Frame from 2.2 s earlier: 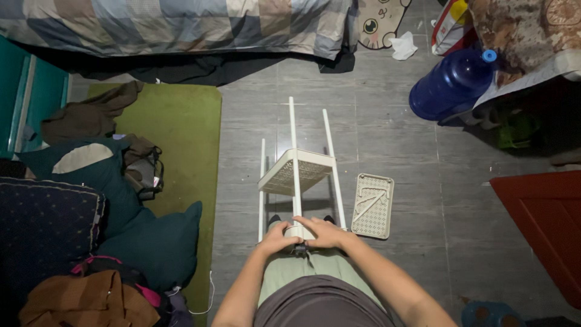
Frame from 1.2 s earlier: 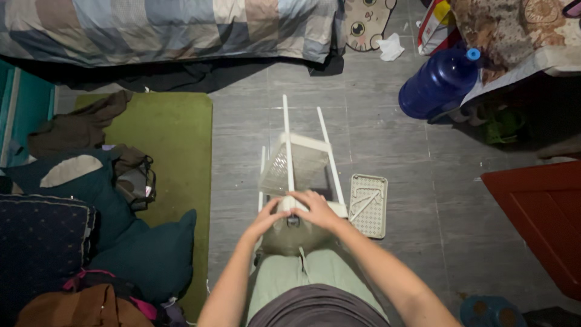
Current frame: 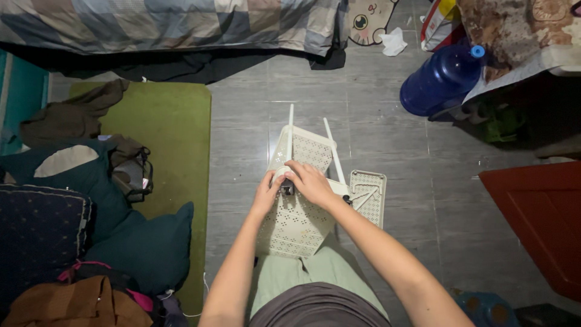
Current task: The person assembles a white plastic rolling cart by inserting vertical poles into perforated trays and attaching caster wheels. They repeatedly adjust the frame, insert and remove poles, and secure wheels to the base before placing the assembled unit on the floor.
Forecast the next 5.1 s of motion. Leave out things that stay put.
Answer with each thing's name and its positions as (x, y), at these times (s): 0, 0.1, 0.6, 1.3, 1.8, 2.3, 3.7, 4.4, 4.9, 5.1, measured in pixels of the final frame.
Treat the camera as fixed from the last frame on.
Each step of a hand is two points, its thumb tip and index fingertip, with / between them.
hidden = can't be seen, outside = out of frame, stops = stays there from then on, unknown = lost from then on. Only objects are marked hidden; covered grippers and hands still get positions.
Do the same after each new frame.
white plastic rolling cart: (298, 189) (300, 188) (291, 187) (296, 158) (327, 156) (319, 160) (316, 170) (304, 165) (298, 158) (296, 153)
left hand: (281, 177)/(281, 176) (282, 177)/(282, 176) (292, 179)/(287, 175) (240, 126)/(254, 130) (281, 121)/(275, 109) (318, 126)/(316, 112) (317, 140)/(303, 149) (301, 143)/(290, 147) (311, 146)/(303, 137) (313, 141)/(300, 138)
right hand: (288, 174)/(287, 164) (288, 175)/(288, 164) (298, 169)/(300, 165) (337, 108)/(329, 103) (330, 114)/(335, 106) (332, 121)/(333, 106) (326, 139)/(323, 120) (310, 145)/(299, 138) (319, 147)/(307, 122) (320, 141)/(313, 117)

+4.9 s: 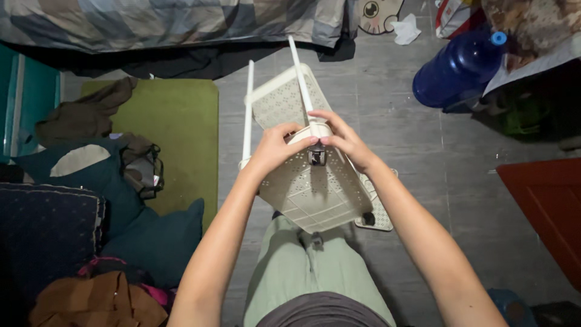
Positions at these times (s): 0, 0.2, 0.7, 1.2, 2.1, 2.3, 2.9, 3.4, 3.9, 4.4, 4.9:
white plastic rolling cart: (301, 153) (300, 148) (307, 161) (276, 136) (286, 165) (277, 160) (271, 139) (285, 140) (294, 168) (292, 159) (286, 148)
left hand: (314, 140)/(307, 132) (317, 135)/(304, 132) (311, 144)/(304, 143) (304, 139)/(303, 146) (296, 154)/(301, 160) (289, 152)/(294, 155) (283, 151)/(286, 154) (295, 161)/(291, 153) (296, 192)/(293, 177) (298, 187)/(293, 173) (219, 169)/(226, 172)
right hand: (323, 141)/(310, 116) (325, 136)/(317, 111) (322, 141)/(317, 131) (314, 160)/(321, 137) (310, 186)/(319, 171) (304, 176)/(312, 166) (297, 185)/(309, 170) (297, 179)/(301, 151) (300, 186)/(304, 173) (301, 182)/(304, 168) (380, 144)/(374, 140)

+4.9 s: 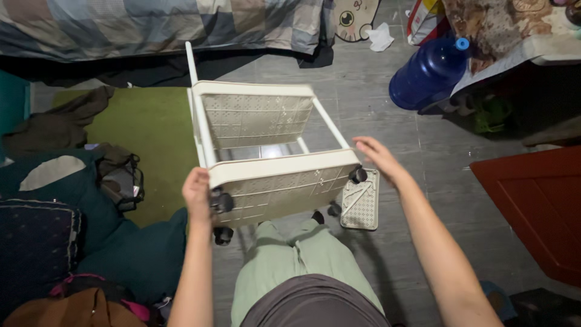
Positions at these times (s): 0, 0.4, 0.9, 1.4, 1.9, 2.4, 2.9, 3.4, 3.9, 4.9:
white plastic rolling cart: (271, 150) (283, 142) (287, 121) (287, 135) (285, 139) (297, 172) (308, 163) (305, 169) (300, 179) (289, 183)
left hand: (204, 173)/(211, 176) (211, 184)/(217, 185) (233, 201)/(232, 189) (237, 201)/(235, 197) (217, 187)/(225, 187) (231, 201)/(233, 190) (236, 185)/(241, 182) (238, 169)/(238, 163) (203, 180)/(208, 197) (238, 210)/(240, 206)
right hand: (360, 143)/(355, 140) (357, 143)/(349, 142) (358, 167)/(358, 159) (351, 179)/(352, 174) (376, 158)/(365, 154) (370, 162)/(362, 153) (371, 164)/(371, 148) (358, 172)/(372, 150) (355, 174)/(362, 161) (341, 179)/(335, 167)

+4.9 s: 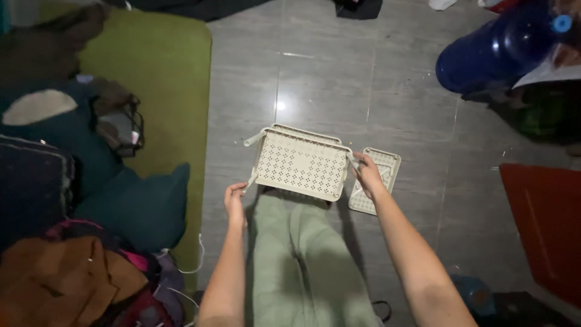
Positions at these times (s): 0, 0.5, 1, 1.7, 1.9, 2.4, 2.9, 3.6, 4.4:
left hand: (241, 190)/(244, 185) (250, 193)/(247, 196) (257, 188)/(252, 191) (258, 187)/(254, 191) (258, 184)/(248, 187) (250, 140)/(248, 147) (256, 133)/(254, 140) (259, 130)/(256, 136) (262, 198)/(257, 180)
right hand: (359, 168)/(354, 153) (350, 160)/(351, 156) (349, 163)/(349, 163) (350, 165)/(349, 164) (353, 168)/(348, 163) (340, 161)/(345, 162) (339, 148)/(344, 151) (349, 147)/(353, 149) (365, 157)/(358, 157)

